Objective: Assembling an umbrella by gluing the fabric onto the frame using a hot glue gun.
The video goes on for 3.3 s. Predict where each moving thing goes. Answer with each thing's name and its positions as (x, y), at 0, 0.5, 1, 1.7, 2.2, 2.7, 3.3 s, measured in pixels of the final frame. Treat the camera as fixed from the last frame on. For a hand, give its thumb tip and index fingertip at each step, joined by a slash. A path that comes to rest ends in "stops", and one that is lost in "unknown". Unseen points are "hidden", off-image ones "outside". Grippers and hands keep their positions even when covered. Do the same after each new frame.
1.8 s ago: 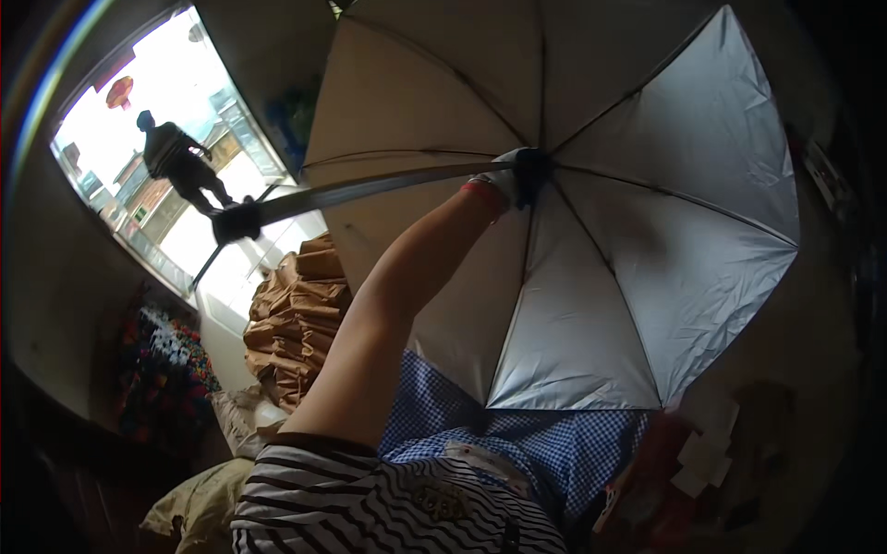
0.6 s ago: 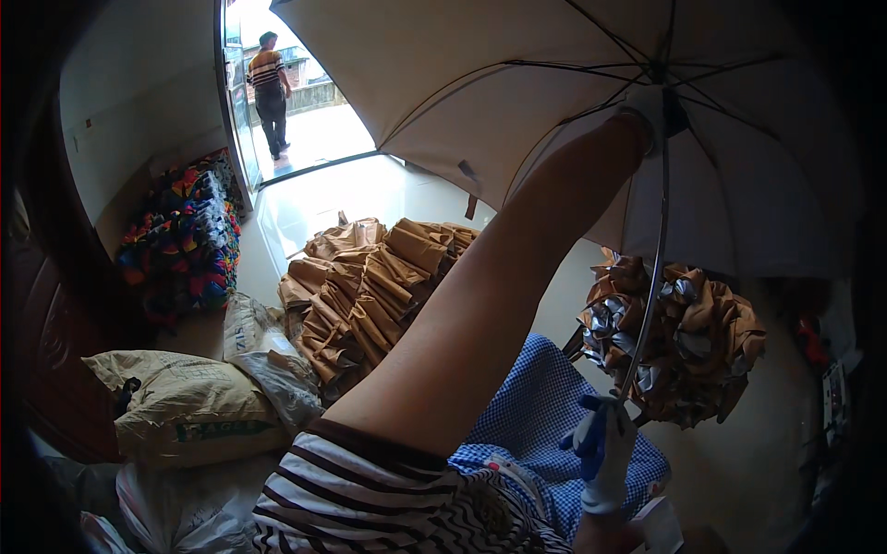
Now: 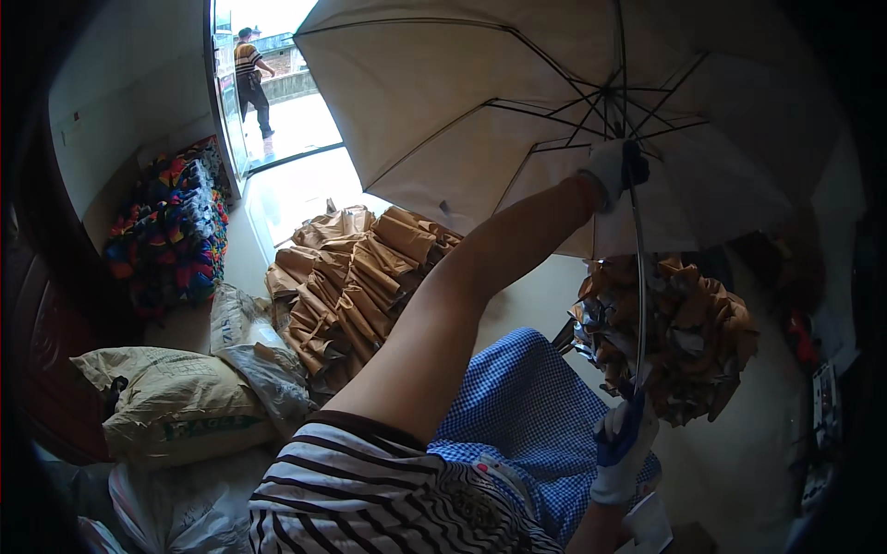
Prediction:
tan umbrella with silver lining: (589, 111) (527, 192) (496, 186) (493, 220) (494, 226) (488, 228) (469, 224)
left hand: (641, 170)/(643, 165) (538, 213)/(543, 227) (497, 215)/(499, 229) (498, 245)/(498, 257) (498, 253)/(498, 264) (501, 269)/(500, 277) (477, 260)/(482, 268)
right hand: (644, 395)/(622, 393) (568, 331)/(563, 335) (541, 311)/(542, 312) (540, 336)/(539, 338) (526, 338)/(526, 342) (528, 353)/(524, 357) (519, 382)/(514, 390)

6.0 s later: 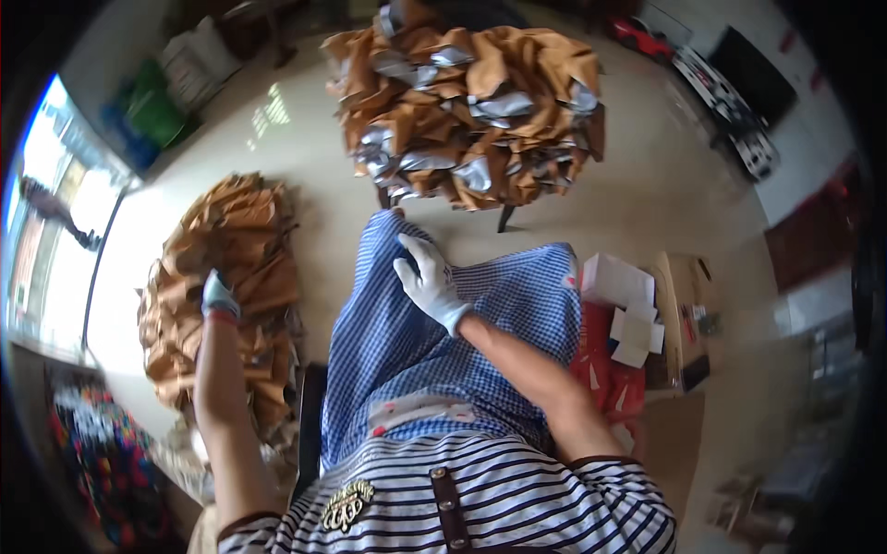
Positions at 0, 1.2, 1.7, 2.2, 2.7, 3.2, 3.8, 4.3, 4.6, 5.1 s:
tan umbrella with silver lining: hidden (512, 33) (522, 153) (453, 123) (138, 202) (119, 215) (80, 203) (58, 244) (37, 255) (42, 298)
left hand: (221, 264)/(230, 255) (369, 159)/(361, 137) (478, 203)/(476, 193) (437, 233)/(454, 243) (239, 147)/(276, 139) (150, 201)/(169, 193) (133, 196)/(138, 204) (104, 199)/(116, 198) (66, 206)/(78, 197) (41, 207)/(48, 201)
right hand: (407, 257)/(414, 235) outside unknown

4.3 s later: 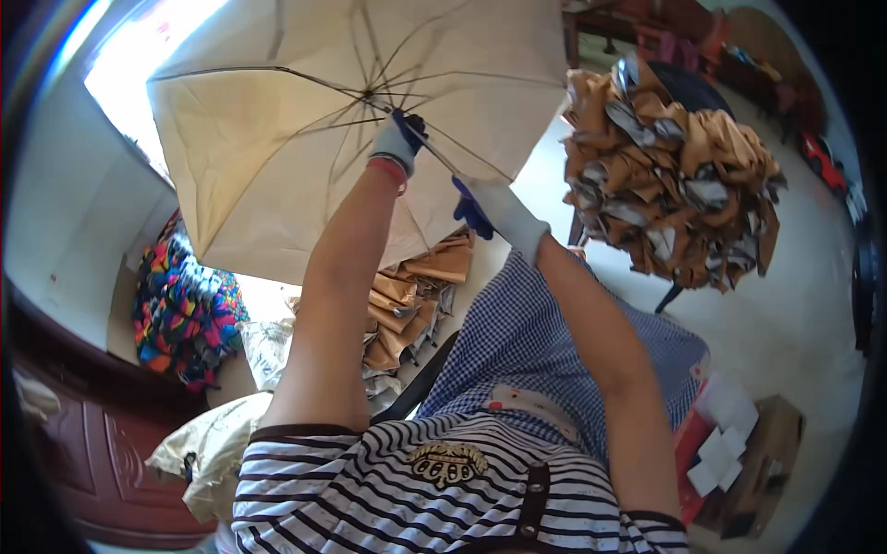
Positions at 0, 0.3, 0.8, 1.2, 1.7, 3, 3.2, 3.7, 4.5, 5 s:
tan umbrella with silver lining: (363, 104) (344, 96) (338, 121) (333, 56) (624, 144) (647, 210) (653, 199) (666, 204) (666, 211) (665, 197)
left hand: (405, 107)/(413, 113) (367, 88)/(379, 90) (334, 74)/(344, 75) (343, 39)/(349, 42) (625, 146)/(623, 148) (615, 282)/(610, 266) (621, 281)/(616, 263) (633, 285)/(628, 267) (597, 234)/(596, 209) (582, 208)/(588, 196)
right hand: (463, 172)/(465, 215) (446, 212)/(449, 243) (485, 305)/(484, 328) (491, 312)/(457, 273) (645, 283)/(672, 255) (667, 297)/(677, 292) (681, 284)/(687, 279) (700, 287)/(700, 282) (698, 286)/(698, 282) (698, 279)/(699, 276)

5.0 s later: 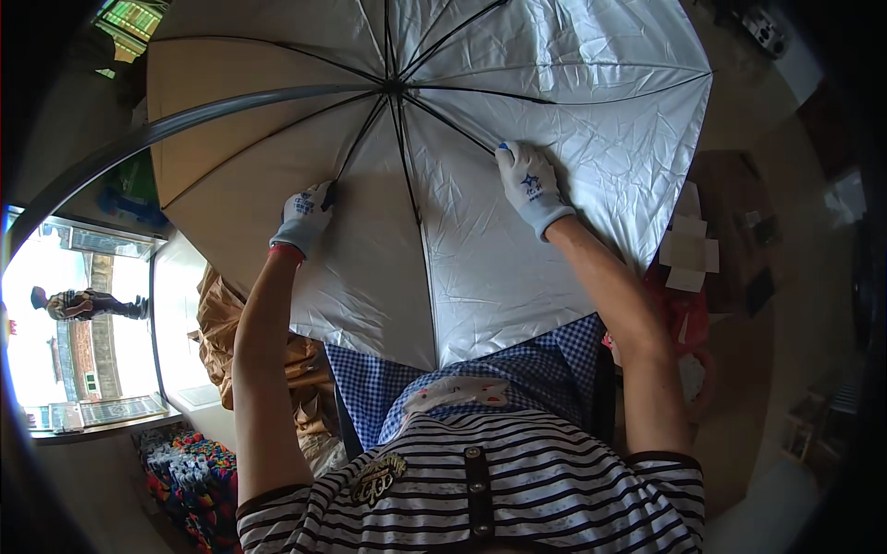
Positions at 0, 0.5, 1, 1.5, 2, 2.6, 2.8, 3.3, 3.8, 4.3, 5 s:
tan umbrella with silver lining: (399, 111) (424, 95) (409, 109) (415, 81) (402, 72) (443, 127) (461, 130) (467, 126) (413, 150) (392, 151) (404, 132)
red glue gun: (686, 325) (686, 325) (686, 325) (686, 325) (686, 325) (686, 325) (686, 325) (699, 313) (679, 325) (595, 171) (431, 172)
left hand: (330, 203)/(328, 183) (410, 216)/(381, 191) (421, 219)/(405, 207) (432, 213)/(413, 203) (425, 212)/(405, 200) (448, 204)/(444, 202) (460, 208)/(455, 208) (468, 205)/(460, 205) (434, 212)/(421, 208) (411, 217)/(402, 215) (402, 179)/(402, 174)
right hand: (510, 162)/(508, 157) (518, 160)/(522, 147) (524, 112)/(516, 84) (534, 67)/(532, 66) outside (650, 102)/(642, 81) (726, 267)/(729, 264) (683, 309)/(694, 307) (696, 340)/(696, 340) (557, 205)/(554, 188) (422, 176)/(424, 181)

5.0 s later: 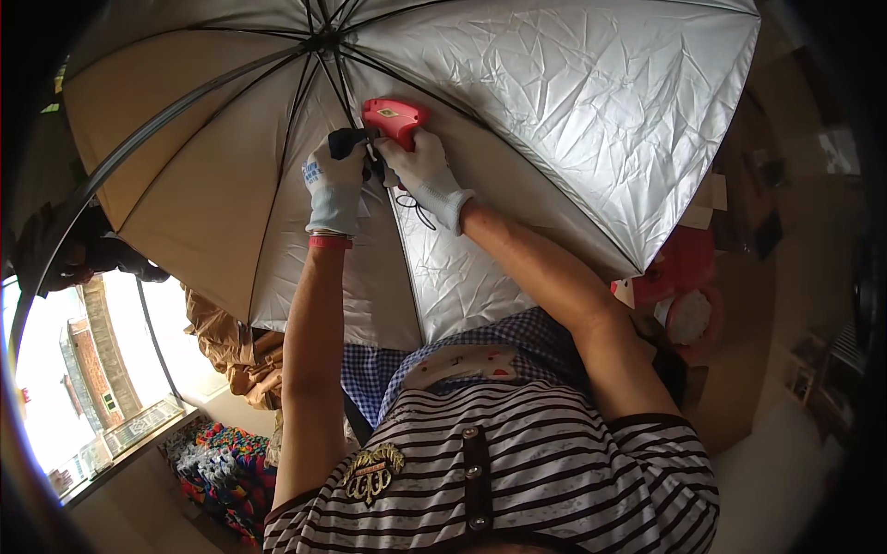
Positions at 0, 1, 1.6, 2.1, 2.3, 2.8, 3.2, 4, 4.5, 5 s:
tan umbrella with silver lining: (353, 83) (356, 72) (350, 72) (339, 85) (333, 86) (343, 93) (348, 74) (359, 57) (359, 59) (363, 53)
red glue gun: (395, 127) (421, 118) (415, 118) (402, 122) (396, 122) (451, 175) (445, 118) (408, 104) (406, 106) (426, 103)
left hand: (360, 141)/(359, 135) (362, 136)/(364, 136) (374, 130)/(371, 130) (366, 140)/(363, 138) (367, 140)/(361, 142) (370, 146)/(360, 144) (279, 122)/(269, 118) (371, 114)/(369, 113) (365, 116)/(363, 114) (368, 112)/(374, 110)
right hand: (383, 136)/(387, 140) (415, 105)/(395, 93) (411, 112)/(399, 126) (386, 115)/(372, 130) (376, 123)/(370, 137) (442, 179)/(433, 184) (430, 125)/(422, 123) (392, 118)/(399, 128) (392, 120)/(391, 124) (420, 98)/(396, 94)

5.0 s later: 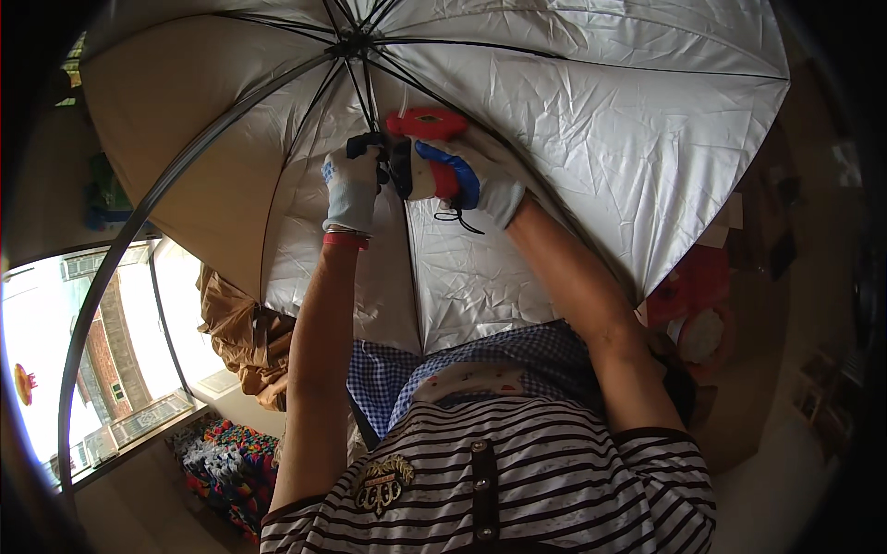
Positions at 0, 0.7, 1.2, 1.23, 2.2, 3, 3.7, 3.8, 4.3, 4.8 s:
tan umbrella with silver lining: (367, 83) (362, 87) (358, 100) (359, 100) (385, 118) (363, 119) (369, 109) (366, 108) (367, 113) (372, 106)
red glue gun: (428, 137) (419, 144) (410, 154) (411, 156) (462, 194) (432, 159) (421, 155) (419, 155) (429, 152) (436, 150)
left hand: (373, 143)/(379, 140) (378, 153)/(379, 148) (379, 167)/(378, 165) (379, 168)/(378, 166) (388, 210)/(374, 201) (387, 190)/(381, 185) (387, 165)/(380, 165) (383, 167)/(383, 163) (380, 166)/(384, 164) (389, 163)/(388, 161)
right hand: (421, 136)/(398, 129) (406, 150)/(400, 159) (394, 156)/(388, 162) (394, 157)/(388, 163) (446, 207)/(450, 190) (418, 176)/(422, 181) (408, 170)/(410, 167) (407, 171)/(407, 165) (422, 159)/(407, 157) (423, 150)/(410, 152)

